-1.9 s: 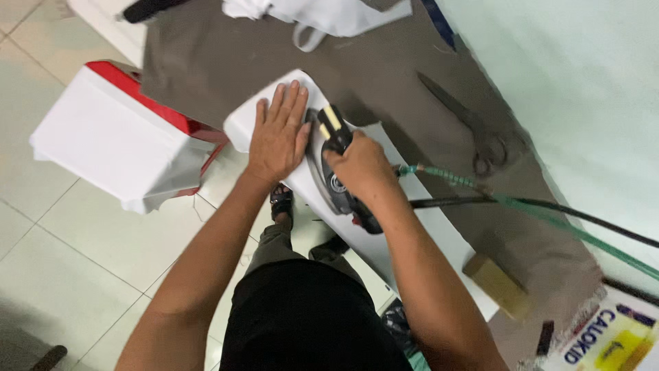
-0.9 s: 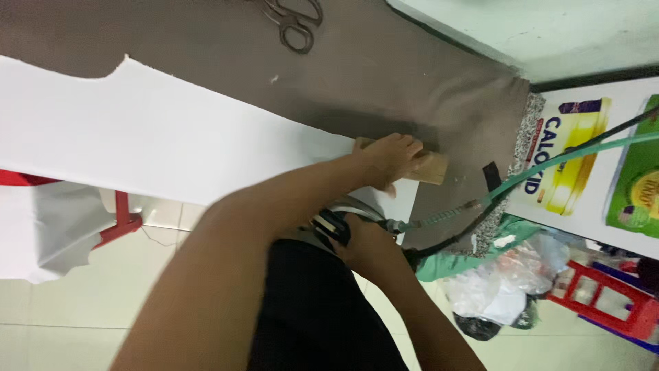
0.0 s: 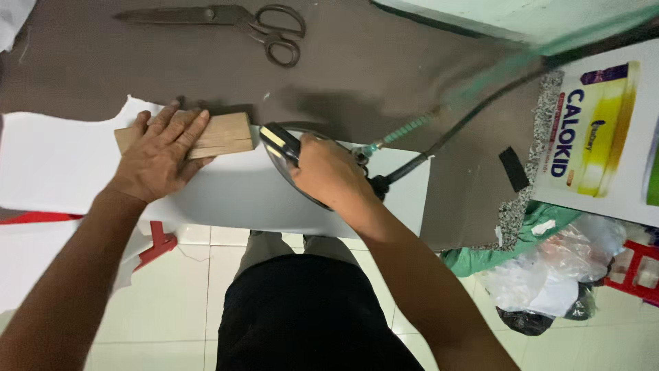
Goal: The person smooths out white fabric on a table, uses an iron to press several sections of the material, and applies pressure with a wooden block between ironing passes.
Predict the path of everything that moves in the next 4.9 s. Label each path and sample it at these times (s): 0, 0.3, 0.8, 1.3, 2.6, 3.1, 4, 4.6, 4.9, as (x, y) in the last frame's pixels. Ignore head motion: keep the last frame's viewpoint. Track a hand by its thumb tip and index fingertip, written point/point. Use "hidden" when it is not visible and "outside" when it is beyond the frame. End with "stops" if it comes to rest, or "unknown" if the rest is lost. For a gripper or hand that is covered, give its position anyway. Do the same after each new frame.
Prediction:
steam iron with black handle: (314, 165) (358, 175) (470, 133) (495, 84) (502, 92) (502, 92) (502, 92) (502, 92) (492, 87)
long white fabric panel: (211, 180) (211, 180) (211, 180) (211, 180) (234, 203) (237, 209) (206, 149) stops
wooden block: (187, 137) (238, 143) (366, 156) (400, 151) (346, 59) stops
left hand: (210, 163)/(211, 117) (260, 167)/(270, 135) (376, 177)/(397, 149) (405, 172)/(429, 148) (30, 176)/(27, 159) (54, 170)/(46, 159) (136, 152)/(98, 117) (149, 162)/(94, 140) (346, 251)/(342, 205)
right hand: (296, 164)/(310, 160) (345, 170)/(359, 164) (466, 122)/(476, 132) (478, 132)/(489, 125) (419, 229)/(417, 220) (416, 209)/(422, 205) (393, 178)/(405, 159) (496, 199)/(537, 199) (480, 123)/(519, 92)

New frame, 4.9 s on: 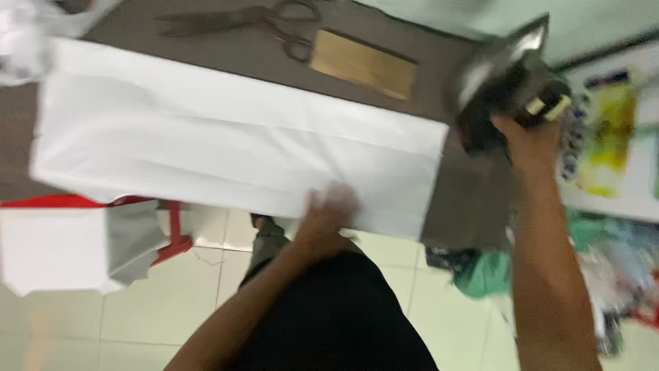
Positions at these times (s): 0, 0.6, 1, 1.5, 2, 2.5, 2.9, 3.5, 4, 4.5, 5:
steam iron with black handle: (505, 91) (326, 197) (162, 166) (47, 143) (48, 135) (193, 163) (208, 146) (105, 110) (229, 142) (377, 188) (426, 209)
left hand: (362, 245)/(359, 201) (250, 164)/(226, 131) (93, 129)/(68, 109) (24, 184)/outside (18, 149)/outside (105, 133)/(78, 109) (163, 90)/(152, 68) (78, 125)/(52, 101) (118, 130)/(85, 100) (117, 122)/(88, 100) (341, 144)/(348, 113)
right hand: (494, 124)/(531, 96) (318, 175)/(342, 189) (110, 142)/(171, 151) outside/(32, 128) outside/(31, 130) (150, 132)/(201, 145) (172, 117)/(219, 129) (26, 95)/(87, 109) (201, 102)/(222, 130) (390, 152)/(393, 181) (452, 174)/(437, 206)

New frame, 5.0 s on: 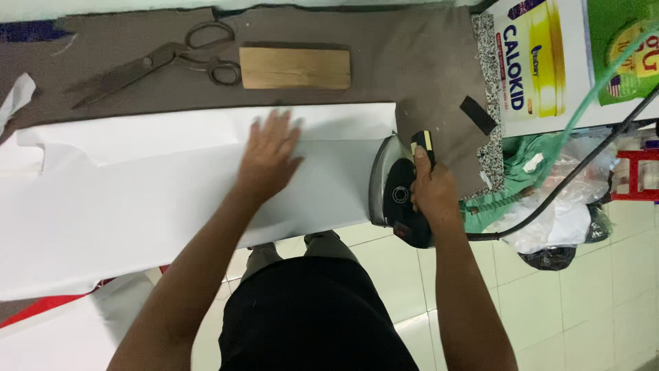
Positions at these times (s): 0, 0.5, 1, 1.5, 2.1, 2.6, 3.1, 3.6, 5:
steam iron with black handle: (404, 190) (420, 210) (306, 152) (175, 172) (109, 197) (163, 175) (303, 142) (386, 129) (467, 98)
long white fabric panel: (185, 191) (185, 191) (185, 191) (185, 191) (219, 195) stops
wooden block: (295, 68) (295, 68) (295, 68) (295, 68) (295, 68) (295, 68) (304, 69) (250, 130) (348, 138)
left hand: (302, 154)/(298, 124) (344, 177)/(346, 155) (145, 196)/(105, 176) (97, 199)/(59, 177) (19, 190)/(16, 198) (24, 113)/(8, 110) (302, 99)/(313, 50) (248, 150)/(259, 118) (362, 159)/(367, 126)
right hand: (416, 149)/(412, 182) (429, 173)/(425, 204) (274, 166)/(303, 151) (114, 199)/(162, 172) (77, 238)/(112, 211) (107, 208)/(150, 189) (283, 156)/(285, 158) (363, 145)/(369, 151) (452, 95)/(461, 102)

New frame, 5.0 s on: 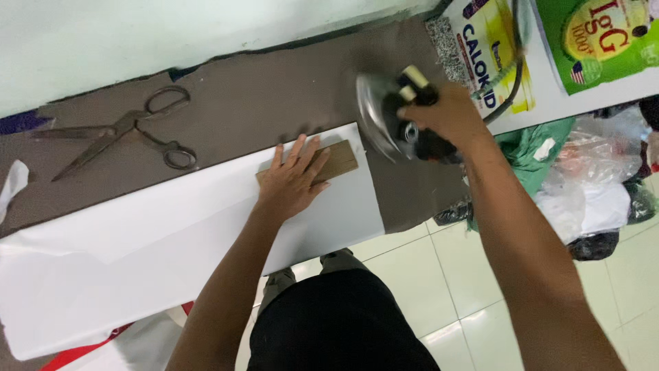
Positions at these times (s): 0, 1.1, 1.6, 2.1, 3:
steam iron with black handle: (404, 115) (411, 84) (453, 98) (440, 109) (440, 109)
wooden block: (309, 167) (341, 159) (240, 179) (253, 154) (303, 102)
large metal scissors: (129, 124) (129, 124) (129, 124) (129, 124) (55, 165)
left hand: (328, 185)/(328, 152) (362, 175)/(358, 144) (267, 189)/(266, 157) (206, 166)/(206, 154) (28, 213)/(32, 207)
right hand: (399, 110)/(413, 114) (421, 104)/(431, 105) (449, 113)/(463, 113) (273, 169)/(267, 120) (304, 166)/(314, 138)

